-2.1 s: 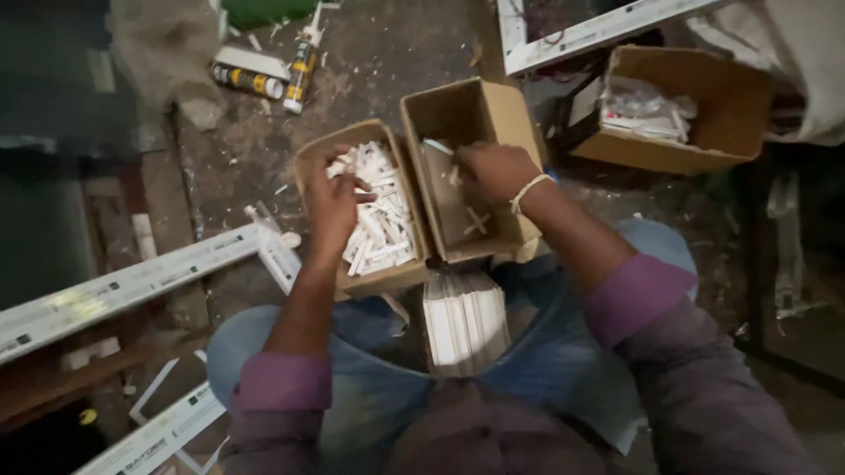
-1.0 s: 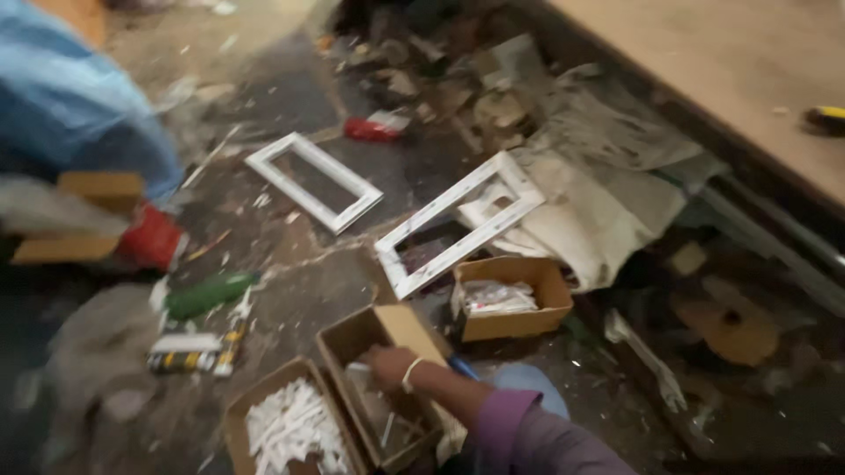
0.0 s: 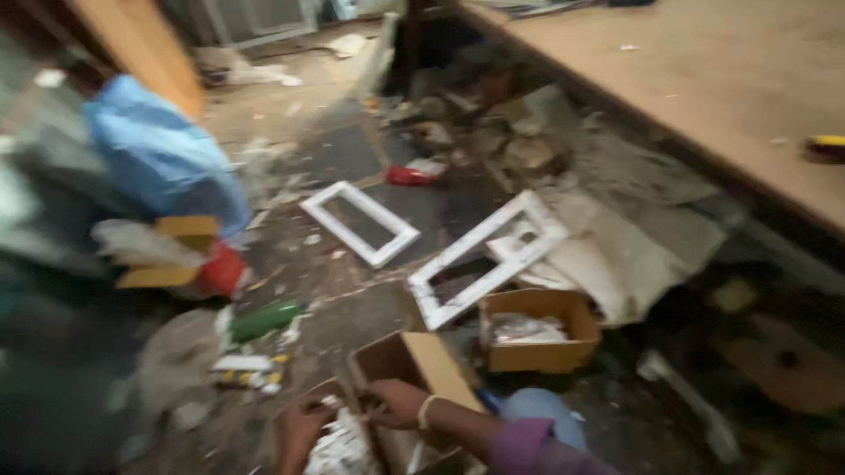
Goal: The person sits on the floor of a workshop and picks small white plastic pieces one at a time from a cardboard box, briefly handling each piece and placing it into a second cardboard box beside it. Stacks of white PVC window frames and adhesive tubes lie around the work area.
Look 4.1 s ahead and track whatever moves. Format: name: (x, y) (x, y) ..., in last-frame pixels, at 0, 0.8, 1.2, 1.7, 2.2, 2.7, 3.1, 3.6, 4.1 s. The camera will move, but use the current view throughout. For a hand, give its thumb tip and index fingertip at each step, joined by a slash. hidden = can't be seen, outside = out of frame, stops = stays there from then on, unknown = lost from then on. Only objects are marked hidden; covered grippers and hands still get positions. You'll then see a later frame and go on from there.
small white plastic piece: hidden (369, 420) (366, 425) (325, 415) (358, 420) hidden hidden hidden hidden
left hand: (338, 397)/(338, 396) (381, 426)/(363, 389) (377, 430)/(369, 400) (337, 416)/(310, 391) (370, 412)/(359, 406) outside outside (365, 432)/(347, 428) (366, 422)/(363, 423)
right hand: (365, 418)/(358, 400) (379, 427)/(382, 431) (370, 419)/(372, 420) (414, 412)/(418, 405) (373, 425)/(375, 418) (395, 377)/(404, 360) (377, 388)/(385, 377) (364, 427)/(369, 427) (372, 449)/(369, 439)

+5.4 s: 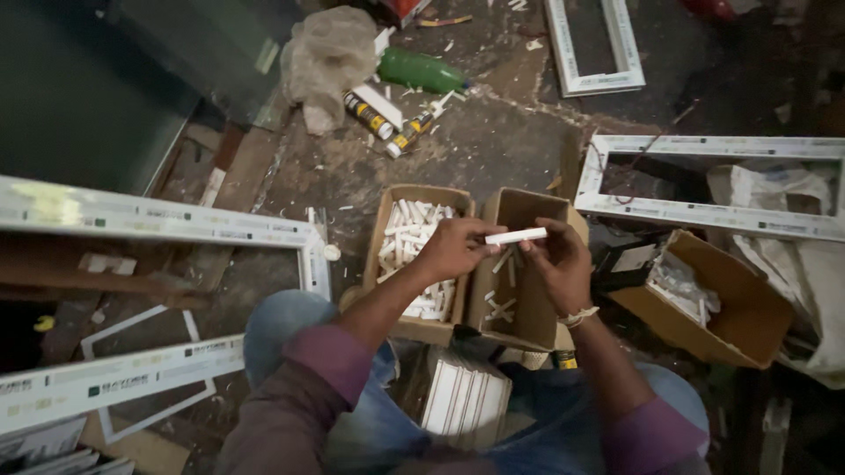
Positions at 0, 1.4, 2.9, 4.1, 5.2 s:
small white plastic piece: (515, 236) (506, 240) (495, 256) (464, 239) (486, 277)
left hand: (493, 248)/(501, 229) (489, 235)/(493, 221) (489, 256)/(488, 224) (469, 250)/(473, 224) (477, 270)/(497, 269)
right hand: (524, 245)/(537, 222) (513, 258)/(524, 255) (495, 272)/(499, 261) (488, 262)/(489, 251) (487, 287)/(481, 275)

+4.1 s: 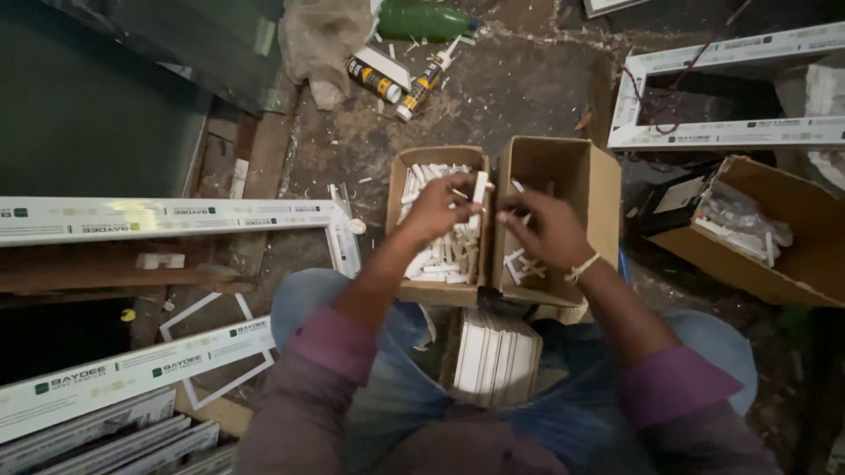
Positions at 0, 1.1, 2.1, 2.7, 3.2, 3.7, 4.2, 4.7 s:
small white plastic piece: (478, 195) (503, 233) (508, 213) (509, 219) (488, 187) (509, 233) hidden hidden
left hand: (484, 207)/(486, 178) (491, 227)/(510, 223) (493, 214)/(506, 183) (516, 228)/(519, 203) (475, 187)/(478, 174) (502, 227)/(506, 211) (431, 246)/(431, 243) (492, 225)/(494, 196)
right hand: (501, 217)/(504, 206) (506, 243)/(500, 231) (510, 231)/(510, 217) (520, 226)/(522, 217) (564, 196)/(572, 185) (519, 254)/(524, 246) (554, 187)/(577, 171) (526, 205)/(525, 191)

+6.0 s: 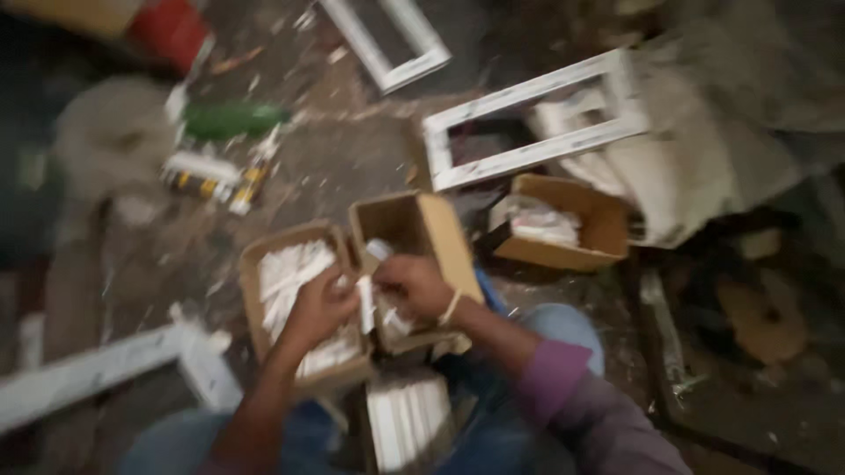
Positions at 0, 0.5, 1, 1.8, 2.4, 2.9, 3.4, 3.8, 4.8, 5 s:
small white plastic piece: (366, 302) (364, 305) (360, 307) (319, 257) (362, 284) hidden hidden hidden hidden hidden
small white plastic piece: hidden hidden hidden hidden hidden hidden hidden (340, 286) (378, 265) (368, 273)
left hand: (360, 291)/(361, 271) (363, 298)/(360, 282) (360, 284)/(359, 278) (302, 255)/(292, 253) (351, 275)/(349, 269) (313, 342)/(294, 326) (303, 338)/(295, 330) (351, 290)/(347, 273) (381, 284)/(381, 242) (375, 295)/(363, 241)
right hand: (387, 295)/(379, 285) (376, 300)/(375, 286) (371, 303)/(373, 287) (406, 256)/(418, 253) (371, 291)/(368, 267) (405, 262)/(412, 247) (390, 235)/(399, 219) (365, 284)/(354, 269) (397, 274)/(390, 259) (388, 284)/(378, 262)

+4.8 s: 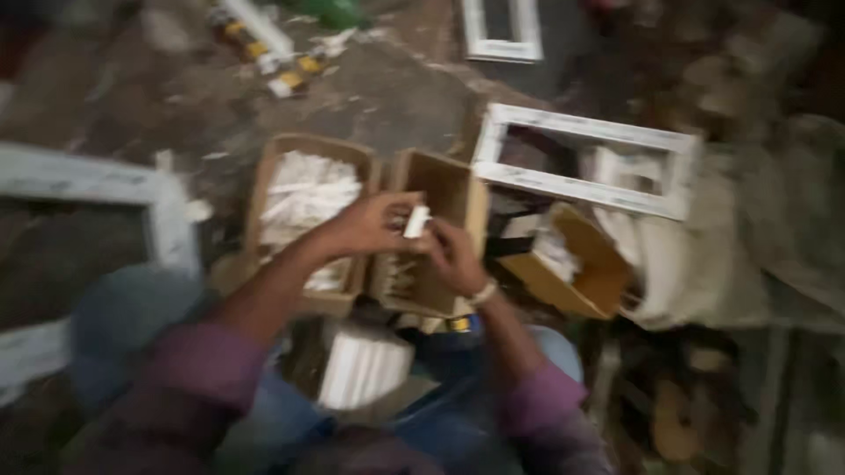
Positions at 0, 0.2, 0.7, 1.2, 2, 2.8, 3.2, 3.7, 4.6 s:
small white plastic piece: (417, 222) (407, 224) (406, 230) (404, 239) (404, 244) (381, 200) (404, 245) hidden hidden
left hand: (426, 242)/(431, 201) (414, 249)/(416, 191) (405, 263)/(415, 186) (401, 276)/(421, 199) (400, 290)/(421, 214) (395, 221)/(369, 176) (397, 243)/(388, 208) (334, 249)/(322, 238) (381, 229)/(389, 219)
right hand: (425, 237)/(424, 220) (416, 243)/(417, 219) (409, 250)/(407, 245) (405, 261)/(406, 261) (401, 247)/(384, 234) (420, 246)/(435, 231) (399, 264)/(399, 247) (445, 215)/(462, 199) (390, 245)/(386, 232)

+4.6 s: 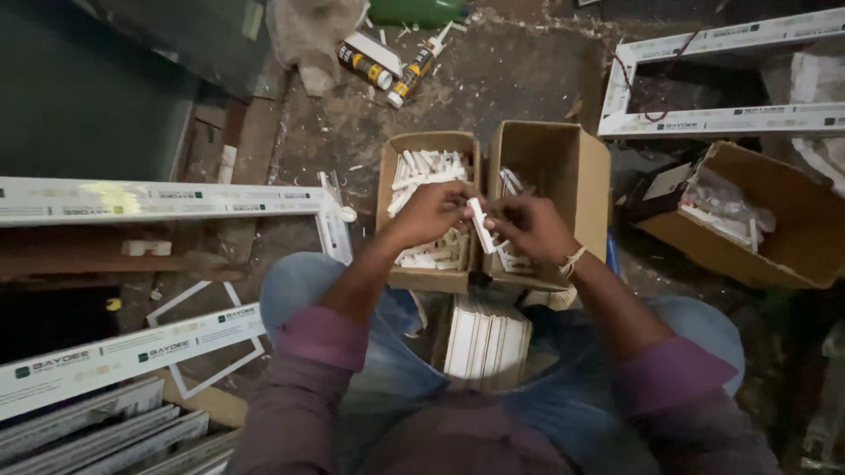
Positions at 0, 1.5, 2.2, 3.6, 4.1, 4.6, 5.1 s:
small white plastic piece: (481, 224) (492, 210) (453, 175) hidden hidden hidden hidden
left hand: (477, 210)/(485, 199) (492, 199)/(494, 182) (462, 178)/(457, 160) (459, 230)/(462, 225) (469, 201)/(457, 191) (474, 174)/(470, 161) (482, 184)/(476, 154)
right hand: (490, 224)/(487, 213) (498, 209)/(499, 194) (525, 234)/(517, 215) (533, 193)/(548, 177) (523, 188)/(535, 174) (506, 199)/(503, 184) (509, 197)/(507, 179)

